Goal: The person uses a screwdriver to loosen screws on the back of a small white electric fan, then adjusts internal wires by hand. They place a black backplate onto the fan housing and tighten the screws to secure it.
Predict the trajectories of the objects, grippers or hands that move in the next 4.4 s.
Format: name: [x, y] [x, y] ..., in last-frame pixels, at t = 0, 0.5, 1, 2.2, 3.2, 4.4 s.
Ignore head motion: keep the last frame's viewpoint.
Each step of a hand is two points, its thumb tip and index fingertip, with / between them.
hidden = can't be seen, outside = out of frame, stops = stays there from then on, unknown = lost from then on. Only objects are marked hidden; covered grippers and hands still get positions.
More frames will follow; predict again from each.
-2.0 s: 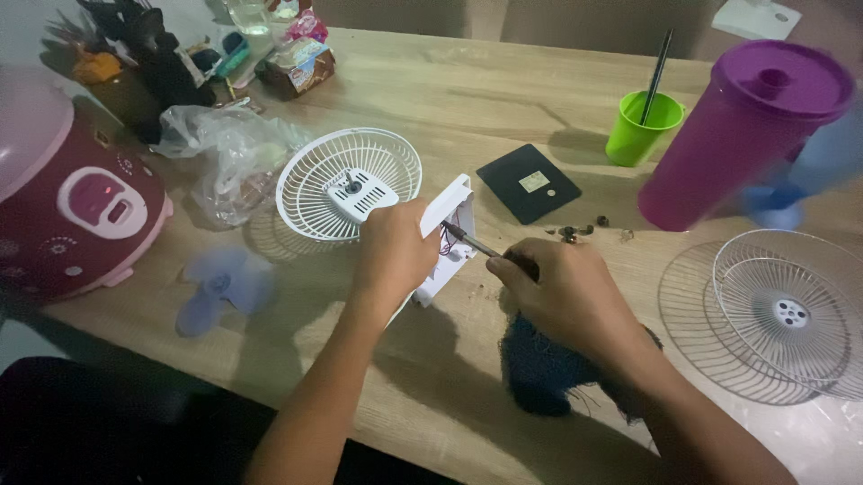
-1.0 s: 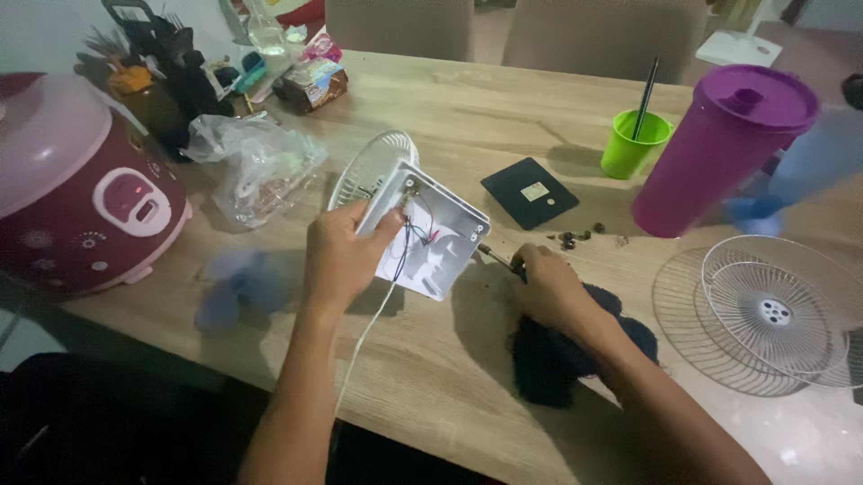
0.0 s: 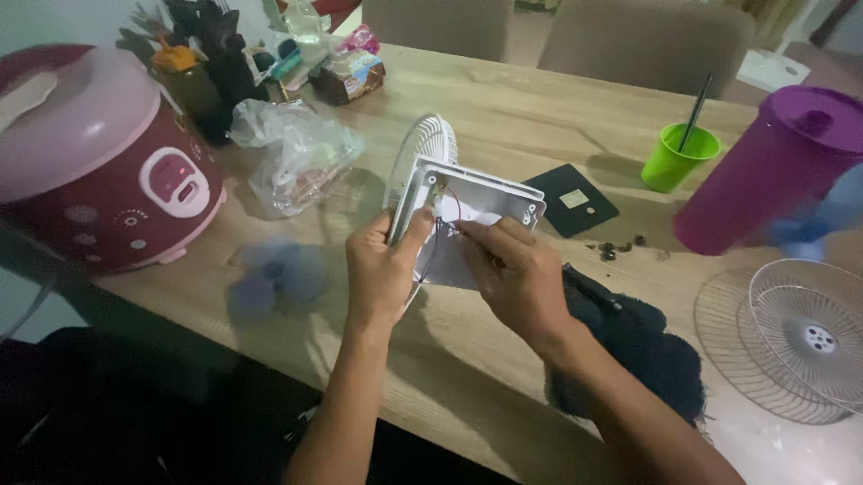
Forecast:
small white electric fan: [461, 216] [457, 217] [445, 206] [425, 211] [437, 227] [438, 222]
left hand: [427, 213]/[432, 231] [411, 203]/[414, 224] [397, 196]/[407, 216] [372, 204]/[380, 197] [392, 216]/[401, 218] [380, 208]/[392, 206]
right hand: [466, 244]/[461, 224] [419, 306]/[428, 302] [419, 316]/[414, 304] [484, 229]/[494, 222] [496, 219]/[513, 186] [507, 205]/[508, 169]

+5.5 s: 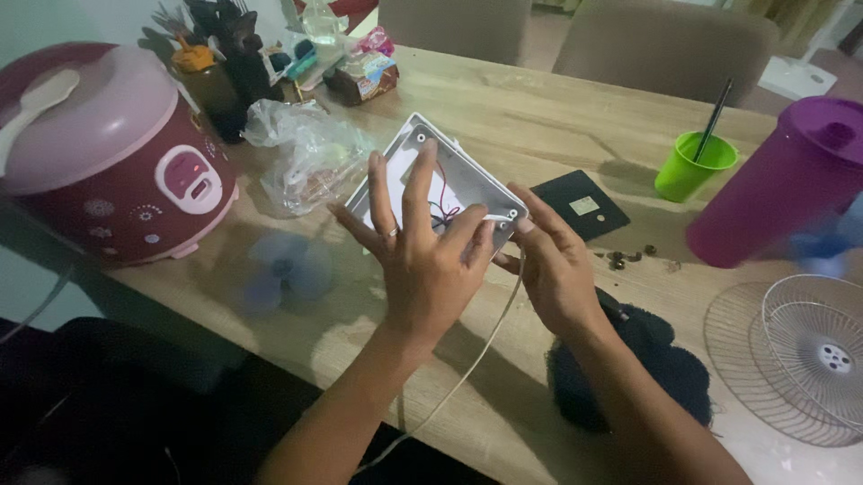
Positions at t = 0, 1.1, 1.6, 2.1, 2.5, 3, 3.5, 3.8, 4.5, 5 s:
small white electric fan: [438, 193] [439, 196] [444, 201] [442, 202] [439, 201] [435, 199] [438, 199] [436, 203] [441, 206] [445, 210]
left hand: [488, 228]/[479, 225] [479, 228]/[467, 243] [492, 242]/[478, 250] [497, 240]/[502, 237] [496, 243]/[502, 237] [489, 238]/[497, 233] [488, 248]/[498, 240] [486, 240]/[499, 229] [494, 247]/[506, 234] [495, 253]/[508, 239]
right hand: [524, 223]/[511, 190] [516, 231]/[509, 197] [516, 237]/[509, 202] [524, 241]/[507, 202] [526, 250]/[503, 202] [516, 250]/[500, 199] [516, 251]/[504, 199] [515, 252]/[504, 201] [521, 249]/[510, 206] [518, 243]/[505, 206]

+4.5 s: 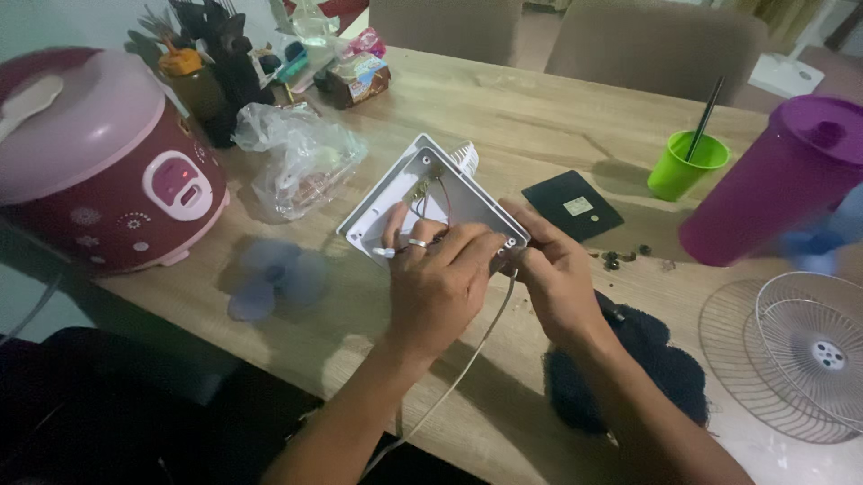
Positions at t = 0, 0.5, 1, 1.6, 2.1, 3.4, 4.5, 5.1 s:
small white electric fan: [433, 212] [437, 216] [436, 215] [437, 213] [444, 220] [445, 214] [448, 221] [449, 219]
left hand: [487, 253]/[499, 239] [488, 258]/[502, 244] [489, 256]/[505, 244] [490, 272]/[499, 238] [418, 288]/[364, 272] [413, 248]/[394, 219] [452, 262]/[440, 245] [469, 271]/[454, 255]
right hand: [515, 253]/[504, 209] [512, 248]/[498, 209] [513, 252]/[497, 211] [515, 252]/[499, 217] [512, 250]/[500, 215] [500, 247]/[496, 220] [495, 246]/[499, 226] [498, 248]/[505, 228]

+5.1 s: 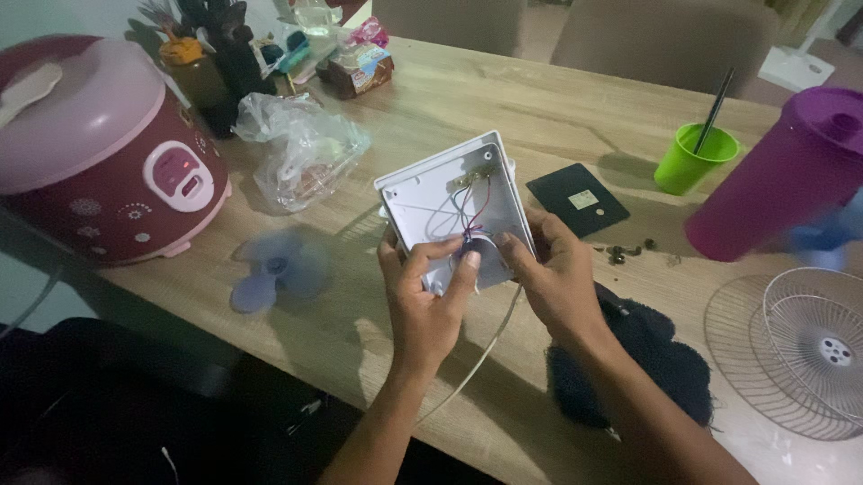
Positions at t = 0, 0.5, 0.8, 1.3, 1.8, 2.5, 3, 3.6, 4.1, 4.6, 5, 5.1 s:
small white electric fan: [454, 210] [457, 212] [455, 214] [467, 221] [477, 224] [473, 222] [471, 221] [468, 222] [463, 223] stops
left hand: [474, 263]/[459, 247] [470, 258]/[461, 248] [479, 259]/[450, 258] [485, 264]/[467, 246] [472, 270]/[470, 261] [476, 265]/[472, 256] [475, 266]/[468, 248] stops
right hand: [503, 240]/[510, 220] [503, 240]/[514, 226] [500, 239]/[508, 230] [503, 239]/[511, 235] [495, 243]/[509, 229] [492, 256]/[520, 221] [490, 257]/[516, 220] [486, 257]/[507, 223] [487, 260]/[512, 229] [484, 263]/[506, 229] [486, 256]/[505, 231] [490, 250]/[502, 231]

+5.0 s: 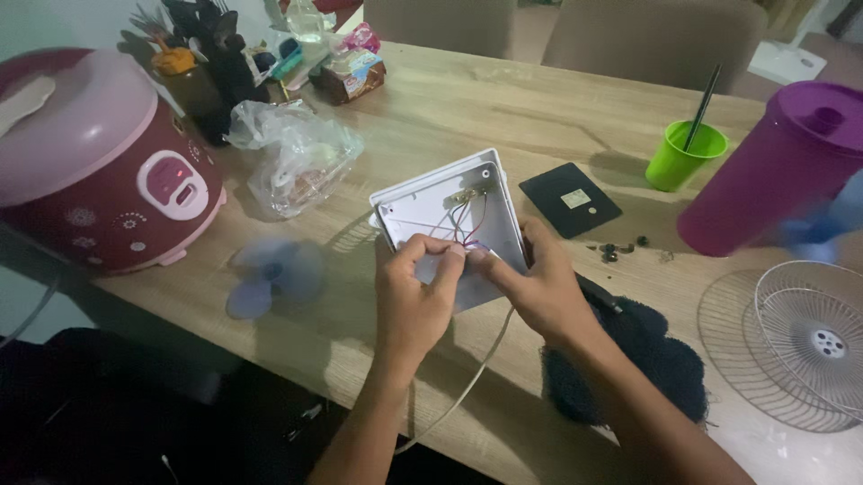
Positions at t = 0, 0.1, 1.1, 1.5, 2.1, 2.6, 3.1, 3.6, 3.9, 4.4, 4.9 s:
small white electric fan: [449, 225] [449, 225] [456, 229] [463, 231] [462, 231] [448, 221] [453, 220] [460, 226] [466, 231] stops
left hand: [456, 249]/[455, 247] [457, 248]/[457, 251] [463, 253]/[460, 248] [466, 258]/[469, 254] [466, 260]/[468, 257] [440, 260]/[452, 242] [452, 248]/[455, 238] [467, 259]/[464, 241] [471, 268]/[464, 240] [473, 264]/[465, 250] [466, 264]/[463, 254]
right hand: [476, 256]/[496, 230] [480, 250]/[493, 230] [495, 243]/[499, 235] [496, 240]/[495, 234] [500, 232]/[508, 223] [485, 256]/[506, 217] [485, 259]/[478, 238] [484, 247]/[488, 237] [494, 242]/[491, 243] [489, 237]/[488, 237] [486, 255]/[486, 247]

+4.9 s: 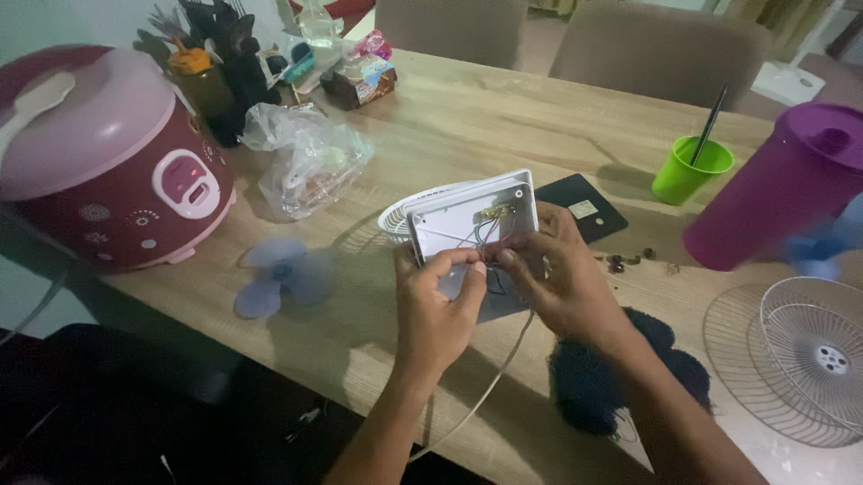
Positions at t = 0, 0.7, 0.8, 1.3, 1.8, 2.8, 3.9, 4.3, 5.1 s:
left hand: [480, 271]/[476, 261] [486, 273]/[483, 257] [488, 277]/[483, 262] [494, 275]/[484, 253] [491, 273]/[487, 255] [497, 274]/[482, 252] [494, 287]/[483, 256] [497, 286]/[490, 261] [479, 289]/[474, 265]
right hand: [500, 262]/[499, 254] [501, 256]/[504, 255] [502, 254]/[505, 249] [505, 264]/[498, 260] [505, 270]/[503, 256] [504, 256]/[507, 247] [515, 258]/[513, 247] [520, 273]/[512, 261] [528, 280]/[508, 261]

